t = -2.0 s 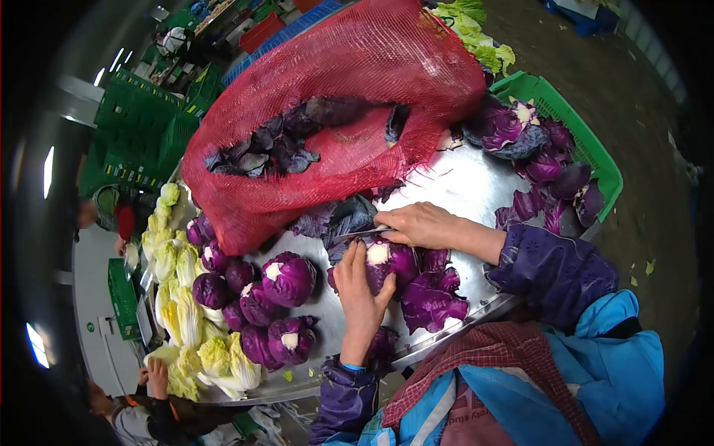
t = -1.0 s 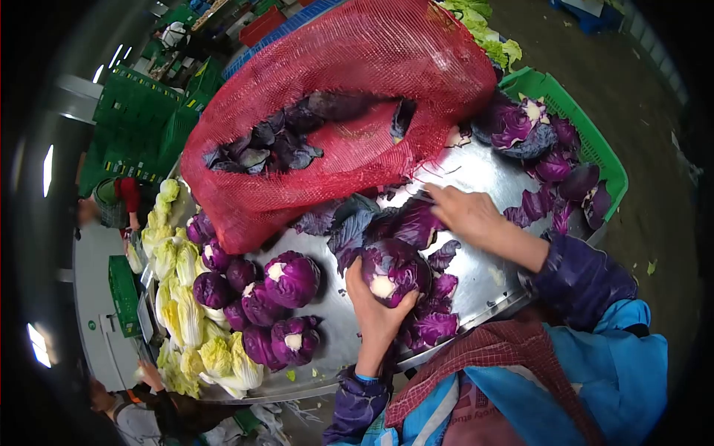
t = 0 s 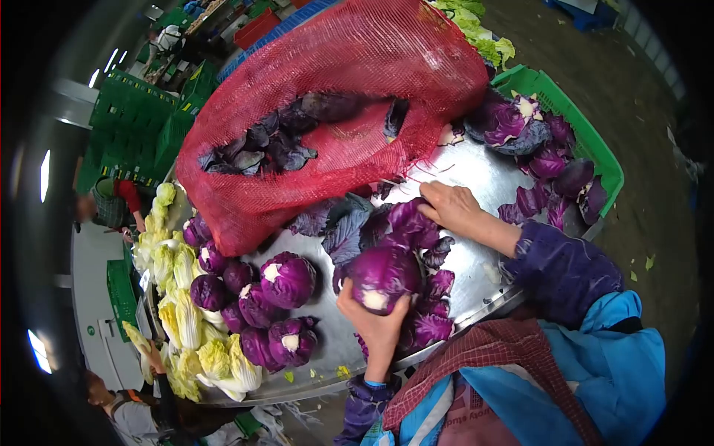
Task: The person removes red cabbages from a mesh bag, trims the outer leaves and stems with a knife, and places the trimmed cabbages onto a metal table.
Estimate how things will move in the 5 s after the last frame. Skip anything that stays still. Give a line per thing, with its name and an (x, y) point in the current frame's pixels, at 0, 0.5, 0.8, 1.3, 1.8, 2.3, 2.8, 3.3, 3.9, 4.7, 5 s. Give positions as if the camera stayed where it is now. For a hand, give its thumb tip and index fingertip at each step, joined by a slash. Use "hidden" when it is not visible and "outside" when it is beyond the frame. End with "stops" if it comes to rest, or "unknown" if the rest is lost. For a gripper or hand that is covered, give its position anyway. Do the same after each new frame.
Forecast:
knife: (417, 196) (369, 257) (372, 250) (386, 249) (409, 226) (374, 244) (415, 227) (392, 243) (403, 259) (394, 237) (404, 234)
large red cabbage: (384, 279) (380, 276) (376, 277) (372, 274) (378, 274) (367, 281) (378, 292) (399, 292) (403, 289) (333, 292) (204, 266)
left hand: (405, 295)/(348, 282) (405, 291)/(350, 269) (402, 290)/(347, 266) (397, 289)/(343, 272) (375, 282)/(339, 258) (369, 293)/(332, 278) (372, 285)/(355, 266) (360, 281)/(372, 269) (361, 284)/(374, 265) (298, 295)/(317, 266) (175, 287)/(196, 264)
right hand: (421, 211)/(430, 199) (400, 286)/(382, 251) (402, 275)/(393, 251) (406, 282)/(420, 256) (428, 249)/(428, 243) (379, 255)/(381, 242) (409, 233)/(412, 227) (415, 272)/(412, 250) (419, 269)/(422, 258) (391, 277)/(387, 255) (411, 267)/(408, 258)

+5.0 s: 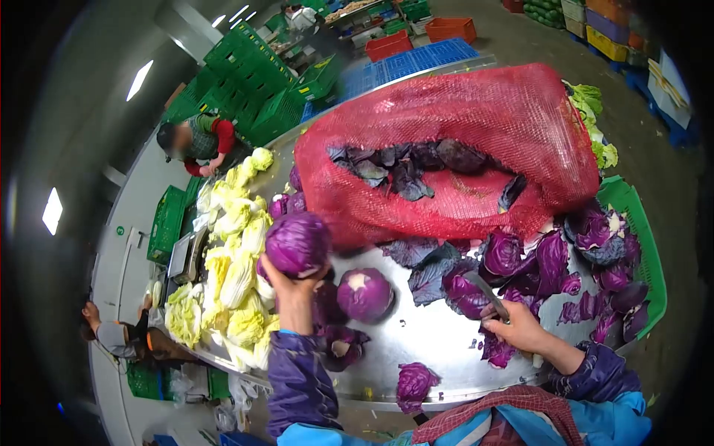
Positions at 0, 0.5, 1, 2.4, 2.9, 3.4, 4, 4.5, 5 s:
knife: (491, 297) (487, 295) (539, 244) (548, 285) (549, 258) (575, 283) (533, 261) (541, 267) (543, 247)
large red cabbage: (298, 245) (283, 220) stops
small red cabbage: (460, 155) (460, 155) (464, 166) (523, 290) (533, 278) (514, 300) (520, 295) (533, 295) (530, 299)
left hand: (259, 251)/(287, 240) (403, 182)/(397, 171) (478, 167)/(449, 146) (529, 317)/(504, 263) (539, 292)/(516, 245) (516, 328)/(496, 278) (513, 321)/(498, 275) (543, 315)/(525, 268) (528, 322)/(520, 268)
right hand: (486, 326)/(484, 318) (491, 309)/(491, 304) (548, 263)/(540, 253) (561, 315)/(564, 302) (565, 279)/(565, 269) (579, 304)/(581, 297) (549, 289)/(544, 267) (555, 302)/(551, 273) (550, 277)/(553, 267)

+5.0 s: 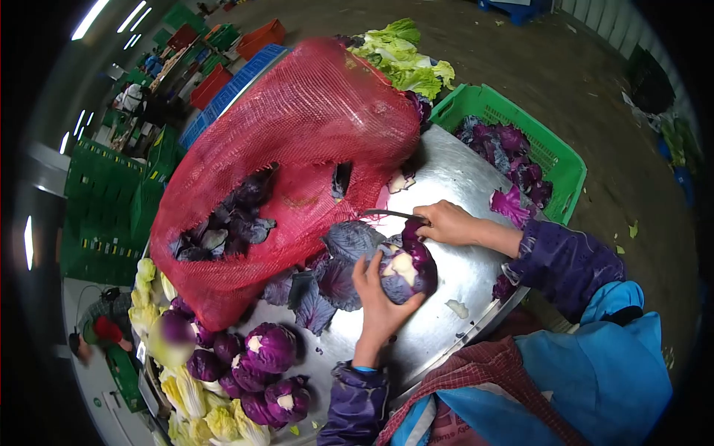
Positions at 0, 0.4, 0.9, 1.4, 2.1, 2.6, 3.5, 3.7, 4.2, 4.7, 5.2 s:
knife: (393, 214) (435, 193) (400, 223) (414, 205) (375, 256) (404, 201) (428, 216) (379, 260) (382, 267) (375, 245) (399, 252)
small red cabbage: (406, 272) (394, 276) (405, 269) (406, 276) (403, 266) (403, 286) (391, 290) (395, 288) (393, 277) (398, 271) (404, 289)
torn purple cabbage leaf: (413, 232) (447, 219) (420, 197) stops
left hand: (418, 294)/(374, 254) (402, 285)/(361, 269) (420, 282)/(376, 259) (417, 297)/(372, 259) (417, 276)/(373, 255) (409, 306)/(370, 271) (400, 299)/(353, 277) (405, 295)/(361, 269) (403, 283)/(360, 264) (410, 277)/(365, 260) (421, 309)/(370, 276)
right hand: (418, 237)/(417, 224) (447, 219)/(450, 209) (422, 247)/(412, 233) (450, 229)/(436, 213) (414, 247)/(386, 247) (415, 221)/(411, 207) (444, 240)/(444, 226) (422, 271)/(397, 260) (428, 265)/(396, 261) (388, 248)/(376, 239) (421, 277)/(417, 245)

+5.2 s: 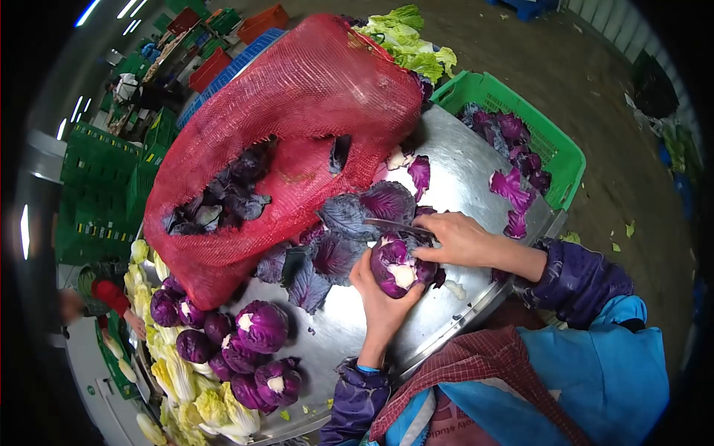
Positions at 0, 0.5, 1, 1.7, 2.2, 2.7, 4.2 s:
knife: (397, 226) (402, 227) (371, 252) (387, 226) (389, 253) (365, 204) (457, 220)
small red cabbage: (402, 265) (398, 261) (398, 257) (407, 262) (413, 265) (415, 249) (421, 268)
left hand: (418, 287)/(367, 251) (402, 282)/(361, 242) (412, 266)/(368, 242) (427, 286)/(367, 242) (429, 283)/(368, 236) (426, 264)/(388, 219) (439, 287)/(393, 256)
right hand: (420, 252)/(416, 220) (431, 253)/(435, 239) (417, 252)/(382, 242) (412, 258)/(392, 218) (407, 258)/(396, 241) (391, 220)/(390, 208) (469, 236)/(464, 223)

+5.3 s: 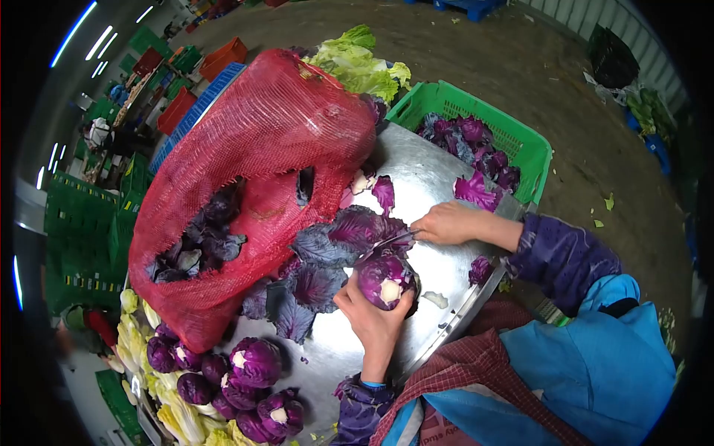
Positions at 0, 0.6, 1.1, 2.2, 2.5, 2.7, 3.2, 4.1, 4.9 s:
knife: (388, 241) (386, 245) (359, 259) (382, 240) (401, 218) (386, 254) (361, 292) (353, 290) (340, 270)
small red cabbage: (387, 282) (387, 289) (388, 290) (407, 282) (397, 303) (373, 304) (383, 296) (360, 321) (351, 299)
left hand: (406, 292)/(354, 274) (405, 303)/(352, 281) (408, 305)/(357, 280) (430, 301)/(383, 270) (416, 320)/(366, 300) (395, 317)/(342, 309) (405, 308)/(357, 282) (392, 336)/(329, 319) (375, 313)/(318, 297)
right hand: (418, 237)/(421, 230) (415, 255)/(407, 237) (371, 255)/(369, 252) (422, 258)/(421, 245) (425, 235)/(426, 226) (399, 281)/(401, 252) (394, 293)/(403, 274) (371, 318)/(369, 294) (371, 287)/(355, 271)

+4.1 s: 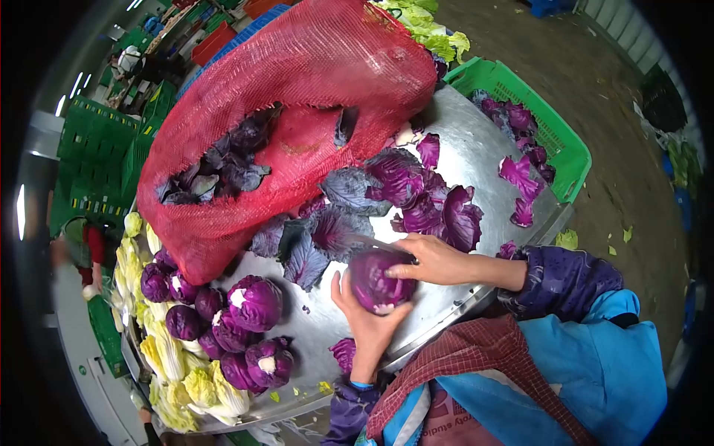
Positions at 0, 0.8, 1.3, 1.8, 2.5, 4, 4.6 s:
knife: (379, 244) (373, 220) (358, 214) (376, 188) (358, 274) (379, 200) (374, 289)
small red cabbage: (382, 279) (376, 253) (380, 239) (383, 252) (375, 264) (395, 272) (381, 276)
left hand: (410, 302)/(348, 270) (397, 273)/(341, 244) (399, 252)/(348, 225) (408, 270)/(355, 242) (403, 281)/(346, 256) (419, 296)/(363, 257) (401, 303)/(349, 260)
right hand: (392, 278)/(394, 252) (403, 244)/(388, 224) (399, 230)/(375, 210) (394, 202)/(400, 192) (405, 274)/(374, 263) (398, 210)/(401, 201) (403, 258)/(402, 241)

